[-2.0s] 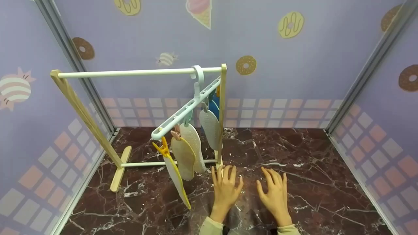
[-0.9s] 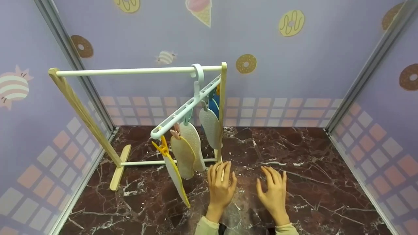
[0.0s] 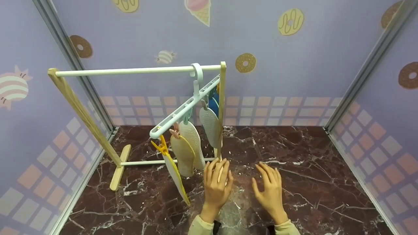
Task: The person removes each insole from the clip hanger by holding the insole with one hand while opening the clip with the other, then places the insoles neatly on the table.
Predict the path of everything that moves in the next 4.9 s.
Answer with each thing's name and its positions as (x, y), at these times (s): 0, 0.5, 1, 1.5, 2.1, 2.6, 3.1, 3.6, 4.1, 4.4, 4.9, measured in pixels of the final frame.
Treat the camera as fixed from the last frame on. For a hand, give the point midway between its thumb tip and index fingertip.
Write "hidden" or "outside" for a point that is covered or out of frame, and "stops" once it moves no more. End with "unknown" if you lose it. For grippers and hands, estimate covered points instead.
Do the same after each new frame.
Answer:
left hand: (227, 164) (224, 162) (219, 163) (209, 163) (197, 162) (180, 161) (169, 160) (157, 155) (159, 150) (158, 147) (159, 143)
right hand: (252, 169) (251, 169) (250, 168) (247, 170) (247, 171) (244, 171) (241, 171) (231, 176) (227, 175) (222, 175) (213, 177)

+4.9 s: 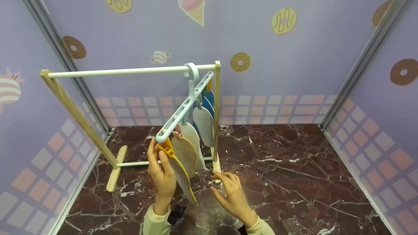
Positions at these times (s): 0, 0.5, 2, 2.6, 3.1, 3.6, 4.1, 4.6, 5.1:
white insole with yellow edge: (184, 180) (184, 180) (191, 177) (191, 178) (190, 178) (192, 179) (193, 179) (193, 182) (197, 181)
left hand: (155, 143) (163, 142) (171, 142) (172, 141) (174, 140) (173, 140) (173, 140) (170, 139) (168, 140)
right hand: (210, 177) (203, 179) (196, 182) (197, 185) (198, 185) (199, 184) (200, 184) (202, 185) (205, 184)

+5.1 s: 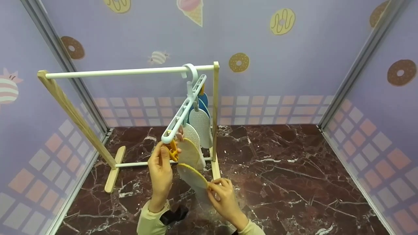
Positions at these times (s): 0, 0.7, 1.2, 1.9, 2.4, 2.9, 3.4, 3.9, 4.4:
white insole with yellow edge: (195, 182) (201, 180) (206, 178) (218, 173) (226, 169) (231, 168) (233, 169) (236, 174) (243, 174)
left hand: (167, 140) (161, 140) stops
right hand: (204, 184) (208, 184) (213, 183) (222, 178) (229, 176) (234, 174) (236, 173) (241, 173) (247, 173)

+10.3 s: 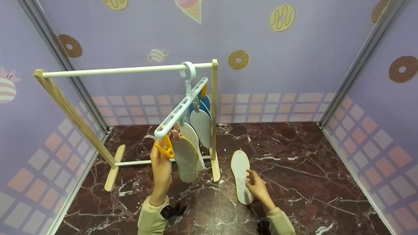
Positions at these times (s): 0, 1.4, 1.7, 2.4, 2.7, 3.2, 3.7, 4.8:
left hand: (163, 133) (168, 134) (171, 135) (173, 135) (174, 136) (173, 131) stops
right hand: (244, 175) (235, 169) (233, 169) (224, 170) (221, 169) (215, 166) (209, 164) (202, 161)

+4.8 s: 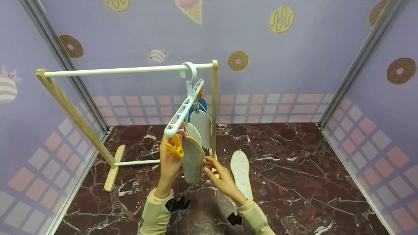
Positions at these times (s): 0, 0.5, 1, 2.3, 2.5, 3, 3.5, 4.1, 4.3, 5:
white insole with yellow edge: (192, 159) (192, 161) (192, 164) (192, 165) (192, 165) (193, 166) (193, 167) (196, 168) (197, 169) (201, 171)
left hand: (175, 131) (180, 130) (180, 126) (183, 125) (184, 124) (183, 125) (182, 127) (181, 124) (179, 125) (176, 124)
right hand: (202, 160) (200, 162) (197, 166) (198, 168) (199, 168) (199, 169) (199, 169) (202, 170) (204, 171) (208, 172)

